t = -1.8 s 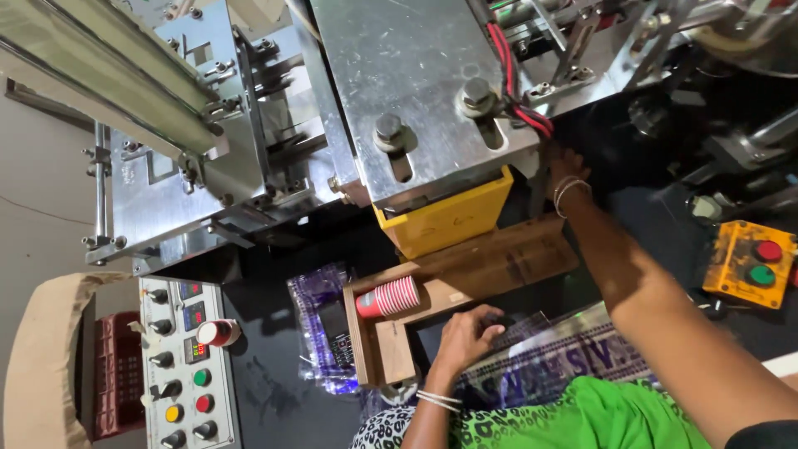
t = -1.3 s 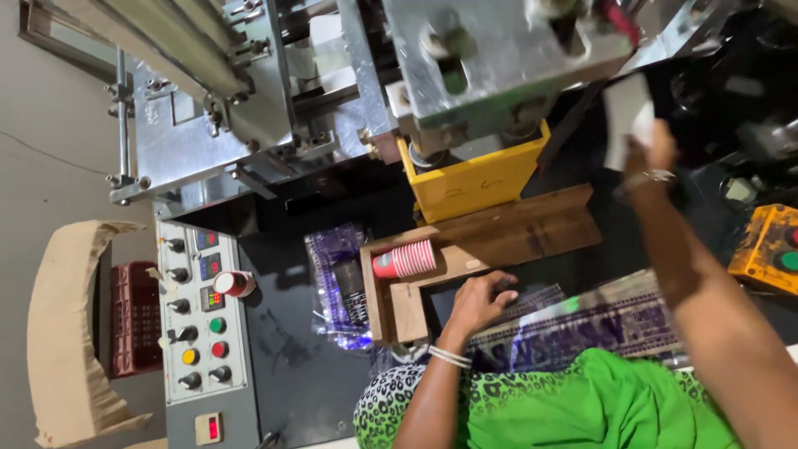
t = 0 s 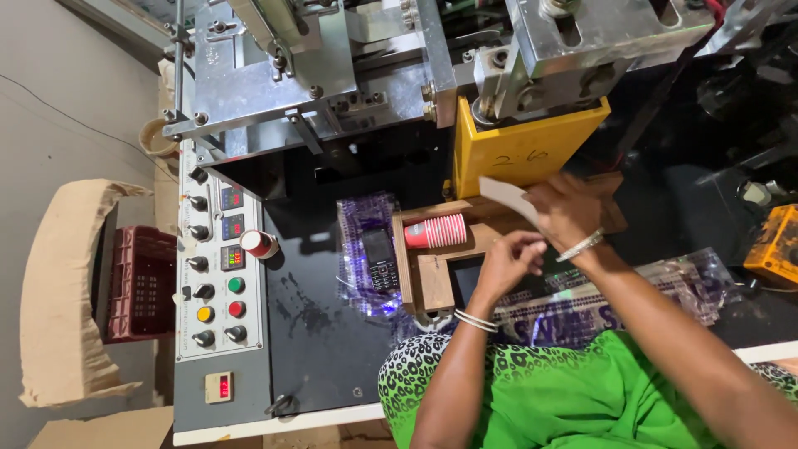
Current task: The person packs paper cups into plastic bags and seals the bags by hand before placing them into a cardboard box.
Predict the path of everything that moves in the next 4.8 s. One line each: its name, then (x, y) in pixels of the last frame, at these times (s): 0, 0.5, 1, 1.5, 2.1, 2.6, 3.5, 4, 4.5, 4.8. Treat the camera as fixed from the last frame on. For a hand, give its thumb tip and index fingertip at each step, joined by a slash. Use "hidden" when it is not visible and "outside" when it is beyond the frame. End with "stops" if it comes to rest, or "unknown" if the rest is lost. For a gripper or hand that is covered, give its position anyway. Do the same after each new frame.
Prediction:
white paper cup blank: (509, 200) (538, 254) (531, 264) (540, 279) (534, 273) (576, 249) (594, 158) stops
left hand: (541, 246)/(540, 242) (524, 238)/(524, 245) (519, 242)/(522, 251) (525, 253)/(531, 260) (533, 262)/(525, 257) (506, 243)/(509, 238) (513, 245)/(515, 243) (517, 248)/(519, 246) stops
right hand: (533, 205)/(533, 195) (559, 251)/(547, 249) (547, 270)/(542, 261) (544, 282)/(544, 277) (552, 279)/(549, 283) (614, 264)/(619, 263) (636, 154)/(638, 144) outside outside outside

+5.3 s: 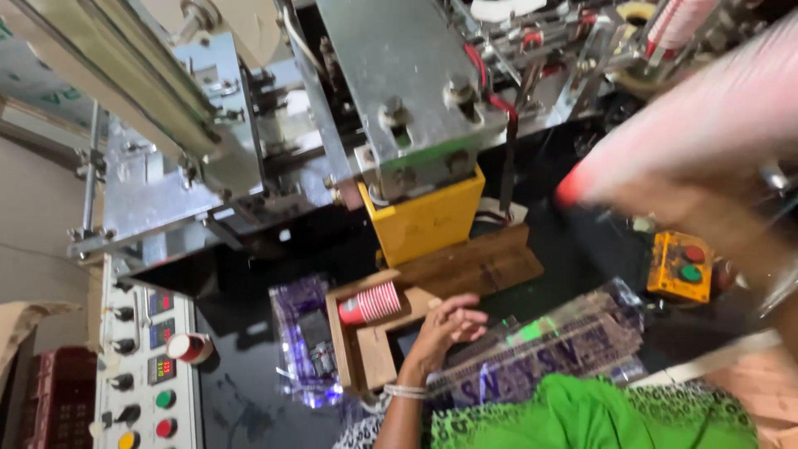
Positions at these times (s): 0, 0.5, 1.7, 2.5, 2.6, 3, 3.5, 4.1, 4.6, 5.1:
stack of red paper cups: (686, 125) (518, 299) (511, 363) (505, 375) (511, 369) (511, 372) (518, 366) (509, 376) stops
short stack of red paper cups: hidden hidden hidden (527, 364) (564, 343) (561, 358) (585, 358) (542, 378) (554, 371) (563, 367)
left hand: (463, 310)/(473, 297) (447, 316)/(437, 273) (511, 385)/(520, 335) (514, 390)/(525, 336) (515, 390)/(526, 339) (516, 392)/(527, 341) (517, 392)/(528, 338) (519, 394)/(534, 343) stops
right hand: (580, 224)/(619, 173) (567, 306)/(598, 271) (543, 348)/(542, 314) (537, 377)/(547, 329) (564, 356)/(583, 312) (547, 383)/(566, 336) (566, 381)/(598, 324) (539, 387)/(556, 343) (541, 385)/(573, 335) (549, 387)/(581, 337)

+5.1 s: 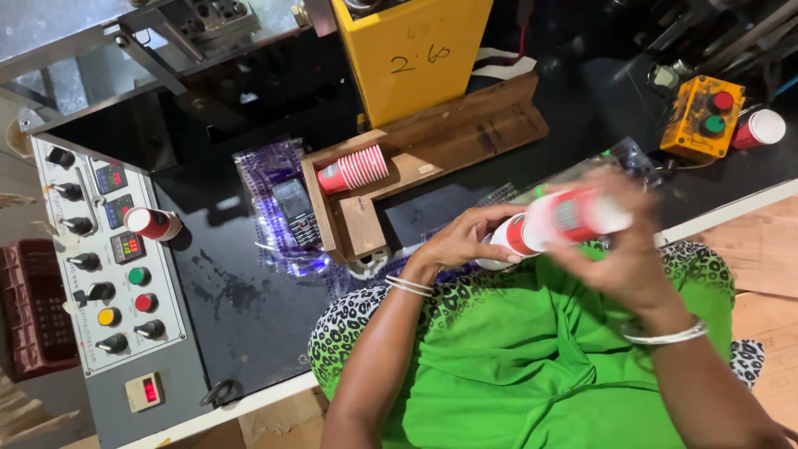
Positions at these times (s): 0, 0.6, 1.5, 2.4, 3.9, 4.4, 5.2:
stack of red paper cups: (509, 241) (508, 240) (524, 242) (510, 256) (475, 186) (477, 188) (469, 193)
short stack of red paper cups: (577, 216) (559, 222) (555, 141) (403, 156) stops
medium stack of red paper cups: hidden hidden hidden hidden (601, 111) (580, 127) (491, 184)
left hand: (514, 262)/(536, 212) (515, 259)/(533, 211) (520, 269)/(535, 222) (501, 280)/(528, 239) (485, 212)/(474, 165) (487, 213)/(476, 165) (489, 214)/(481, 166)
right hand: (551, 246)/(602, 182) (547, 246)/(592, 198) (548, 169)/(580, 110) (429, 168)/(429, 145) (561, 137)/(607, 93) (552, 146)/(584, 107) (484, 201)/(492, 153)

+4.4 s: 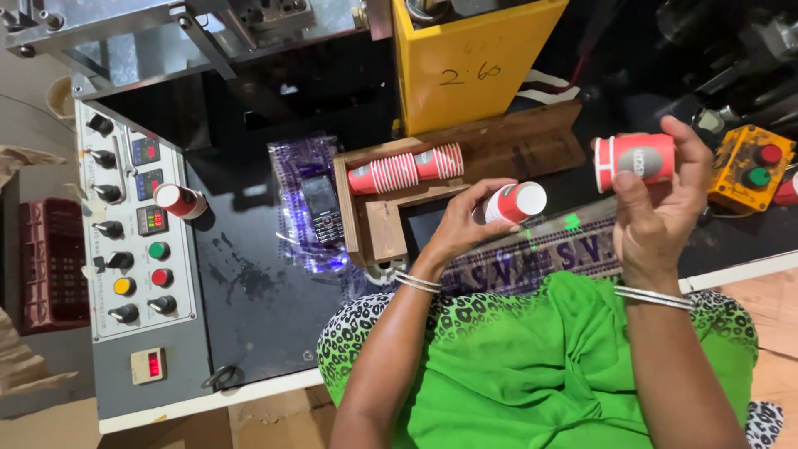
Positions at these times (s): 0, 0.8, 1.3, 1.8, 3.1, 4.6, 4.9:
medium stack of red paper cups: (635, 161) (529, 204) (527, 206) (541, 204) (580, 190) (627, 175) (537, 198)
right hand: (602, 176)/(642, 141) (518, 219)/(537, 173) (521, 220)/(550, 173) (524, 219)/(559, 173) (549, 205)/(615, 166) (570, 195)/(666, 165) (513, 219)/(533, 185)

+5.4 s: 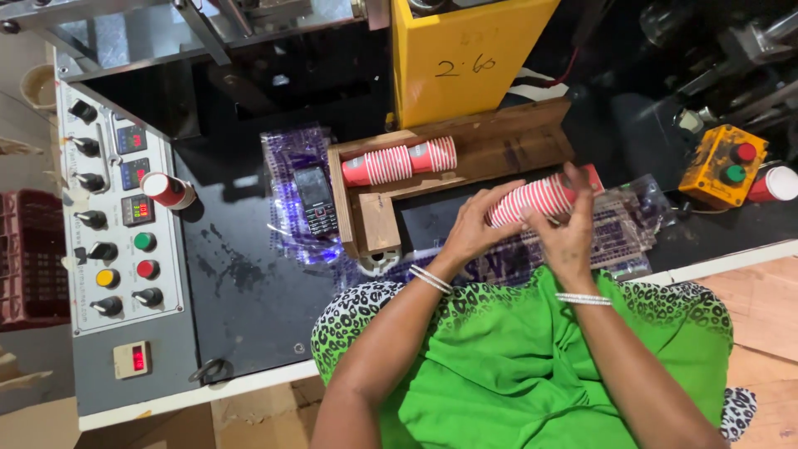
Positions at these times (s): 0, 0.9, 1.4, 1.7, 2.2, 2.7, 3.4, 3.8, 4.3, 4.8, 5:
stack of red paper cups: (519, 208) (513, 205) (505, 201) (516, 196) (504, 202) (502, 204) (396, 153) (375, 151) (417, 144) (499, 188) (492, 196)
medium stack of red paper cups: (569, 188) (582, 174) (571, 169) (617, 157) (567, 164) (564, 162) (497, 133) (487, 134) (474, 147) stops
left hand: (522, 230)/(518, 182) (524, 225)/(521, 182) (519, 224)/(515, 179) (518, 222)/(514, 177) (516, 220)/(508, 179) (517, 222)/(498, 169) (419, 157)/(378, 150) (392, 151)/(359, 151) (437, 156)/(405, 136) (509, 215)/(494, 160) (508, 220)/(489, 156)
right hand: (524, 212)/(568, 168) (539, 214)/(581, 168) (525, 215)/(584, 166) (552, 206)/(636, 161) (522, 212)/(593, 163) (520, 210)/(597, 160) (533, 188)/(510, 165) (489, 174)/(501, 129) (488, 185)/(516, 148) (592, 168)/(628, 139) (541, 190)/(571, 150)

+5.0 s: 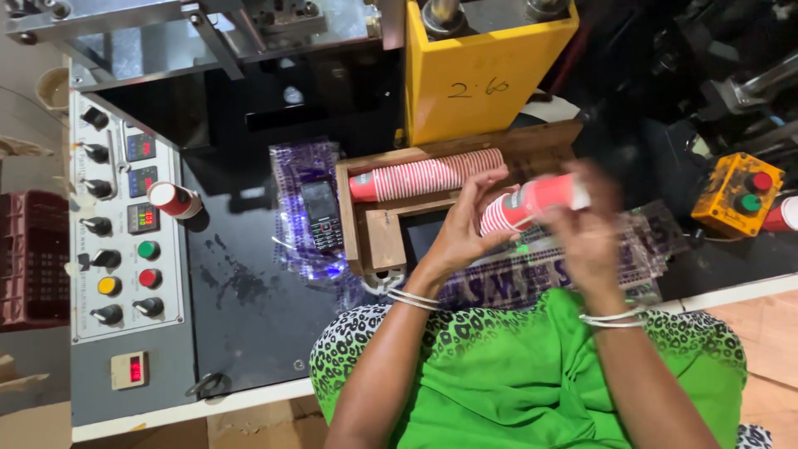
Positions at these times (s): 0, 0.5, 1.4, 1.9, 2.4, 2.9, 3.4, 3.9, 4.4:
stack of red paper cups: (504, 215) (522, 209) (536, 222) (532, 217) (522, 211) (519, 210) (514, 202) (511, 206) (575, 172)
left hand: (519, 239)/(502, 174) (520, 238)/(509, 172) (516, 211)/(528, 216) (509, 205)/(520, 200) (499, 199)/(508, 203) (494, 199)/(508, 200) (488, 192)/(507, 193) (488, 196)/(507, 198) (490, 200)/(499, 202)
right hand: (553, 210)/(585, 171) (541, 211)/(574, 171) (522, 241)/(564, 194) (536, 226)/(579, 186) (585, 207)/(644, 181) (576, 206)/(640, 177) (588, 199)/(660, 174) (558, 209)/(629, 178) (575, 188)/(585, 154)

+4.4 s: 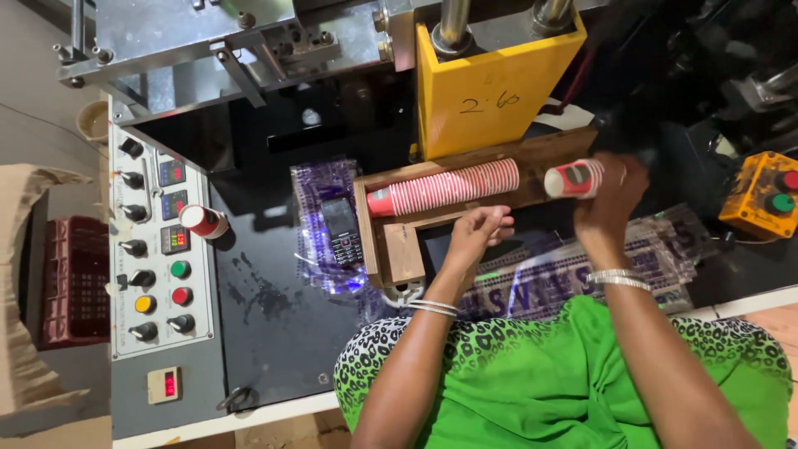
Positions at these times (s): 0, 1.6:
stack of red paper cups: (579, 178) (517, 180)
left hand: (498, 211)/(507, 211) (512, 236)/(508, 230)
right hand: (581, 194)/(587, 161) outside

